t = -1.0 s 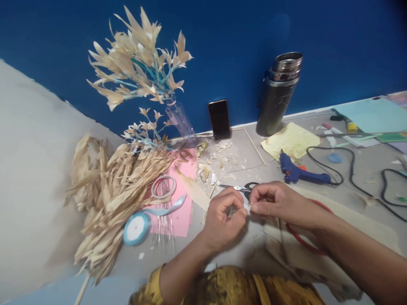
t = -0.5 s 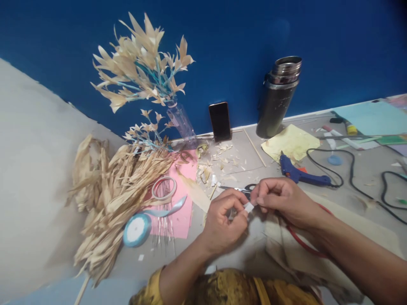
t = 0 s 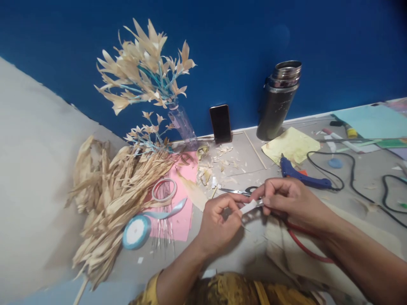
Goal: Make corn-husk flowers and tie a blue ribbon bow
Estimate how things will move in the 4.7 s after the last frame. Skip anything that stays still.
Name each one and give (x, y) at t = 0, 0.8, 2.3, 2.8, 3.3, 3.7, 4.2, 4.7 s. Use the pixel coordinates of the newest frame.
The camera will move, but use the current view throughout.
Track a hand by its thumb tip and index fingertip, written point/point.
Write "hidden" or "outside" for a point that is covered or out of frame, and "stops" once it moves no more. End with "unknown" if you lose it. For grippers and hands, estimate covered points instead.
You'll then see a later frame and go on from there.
white tape strip: (249, 207) (247, 210) (234, 239) (228, 242) (241, 236) (189, 209) (182, 202) (183, 183)
left hand: (242, 215)/(241, 224) (246, 216)/(240, 224) (229, 237)/(238, 244) (224, 233)/(226, 245) (248, 250)/(238, 251) (188, 207)/(184, 226) (173, 185)/(182, 191) (181, 188)/(181, 209)
right hand: (260, 202)/(270, 210) (262, 207)/(274, 210) (258, 191)/(271, 198) (258, 188)/(271, 195) unknown

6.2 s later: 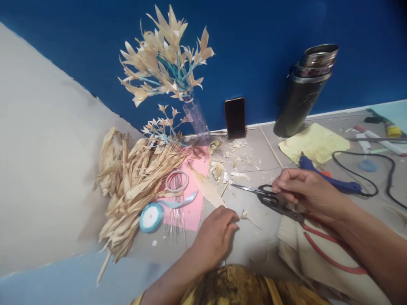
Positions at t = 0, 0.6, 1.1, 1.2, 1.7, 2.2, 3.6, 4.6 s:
small corn-husk flower on a stem: (245, 216) (245, 216) (248, 218) (245, 212) (246, 190) (258, 189) (256, 191) (259, 188)
left hand: (236, 224)/(240, 225) (231, 214)/(236, 211) (242, 216)/(241, 217) (247, 212)/(240, 211) (258, 196)/(251, 197) (265, 195)/(251, 195) (262, 193)/(250, 195) (253, 190)/(251, 190)
right hand: (274, 181)/(280, 190) (273, 182)/(279, 191) (273, 181)/(283, 192) (271, 182)/(279, 193) (272, 189)/(281, 201) (271, 190)/(278, 202) (269, 187)/(276, 200) (264, 191)/(267, 200)

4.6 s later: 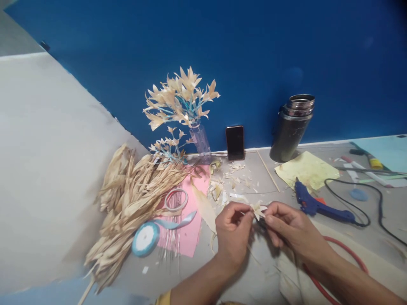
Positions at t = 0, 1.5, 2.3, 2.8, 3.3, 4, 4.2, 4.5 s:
left hand: (252, 213)/(250, 213) (249, 213)/(250, 217) (254, 214)/(248, 217) (263, 224)/(249, 210) (266, 233)/(251, 210) (260, 217)/(254, 221) (256, 216)/(251, 219) (257, 217)/(250, 217)

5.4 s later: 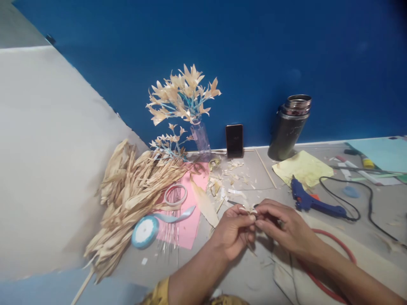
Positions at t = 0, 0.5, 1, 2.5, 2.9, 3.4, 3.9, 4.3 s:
small corn-husk flower on a stem: (251, 213) (254, 213) (252, 213) (249, 215) (251, 218) (259, 223) (250, 222) (252, 224)
left hand: (259, 220)/(246, 215) (265, 228)/(250, 218) (260, 221)/(252, 217) (266, 228)/(249, 216) (271, 229)/(250, 220) (278, 249)/(265, 218) (259, 230)/(256, 228) (257, 236)/(254, 220)
right hand: (257, 219)/(256, 222) (259, 218)/(260, 224) (260, 215)/(260, 222) (257, 239)/(251, 240) (260, 233)/(253, 232) (257, 225)/(259, 232) (250, 232)/(255, 238) (254, 231)/(254, 236)

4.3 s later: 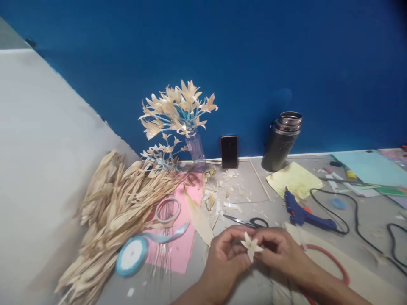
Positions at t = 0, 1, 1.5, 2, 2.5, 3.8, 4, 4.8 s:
small corn-husk flower on a stem: (251, 247) (225, 270) (212, 244) (214, 207) (221, 211) (224, 216) stops
left hand: (258, 262)/(253, 242) (233, 290)/(220, 280) (221, 250)/(217, 252) (221, 212)/(221, 209) (229, 217)/(229, 214) (229, 218)/(234, 219) (229, 219)/(234, 222) (233, 223)/(240, 217)
right hand: (252, 253)/(253, 259) (264, 209)/(264, 213) (246, 203)/(242, 204) (249, 233)/(251, 245) (247, 237)/(242, 245) (245, 238)/(242, 247) (245, 239)/(243, 250) (247, 237)/(242, 245)

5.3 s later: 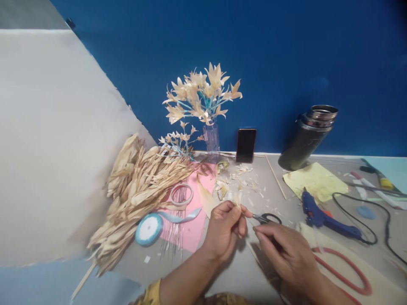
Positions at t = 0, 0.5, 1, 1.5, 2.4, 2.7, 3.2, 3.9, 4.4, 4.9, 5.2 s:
small corn-husk flower on a stem: (237, 204) (239, 205) (239, 205) (239, 205) (238, 206) (239, 206) (239, 206) (241, 210) (243, 211) (247, 213) (251, 212)
left hand: (243, 207)/(243, 214) (244, 209)/(247, 214) (245, 208)/(248, 216) (245, 208)/(247, 215) (244, 208)/(247, 214) (244, 208)/(247, 214) (244, 209)/(247, 216) (248, 212)/(248, 222) (249, 215)/(247, 225) (252, 219)/(256, 225) (253, 219)/(261, 218)
right hand: (262, 232)/(256, 239) (263, 232)/(259, 242) (263, 233)/(260, 244) (265, 234)/(261, 245) (265, 234)/(261, 245) (265, 234)/(261, 245) (265, 235)/(261, 245) (261, 235)/(257, 249) (260, 236)/(258, 250) (261, 231)/(258, 246) (263, 229)/(261, 243)

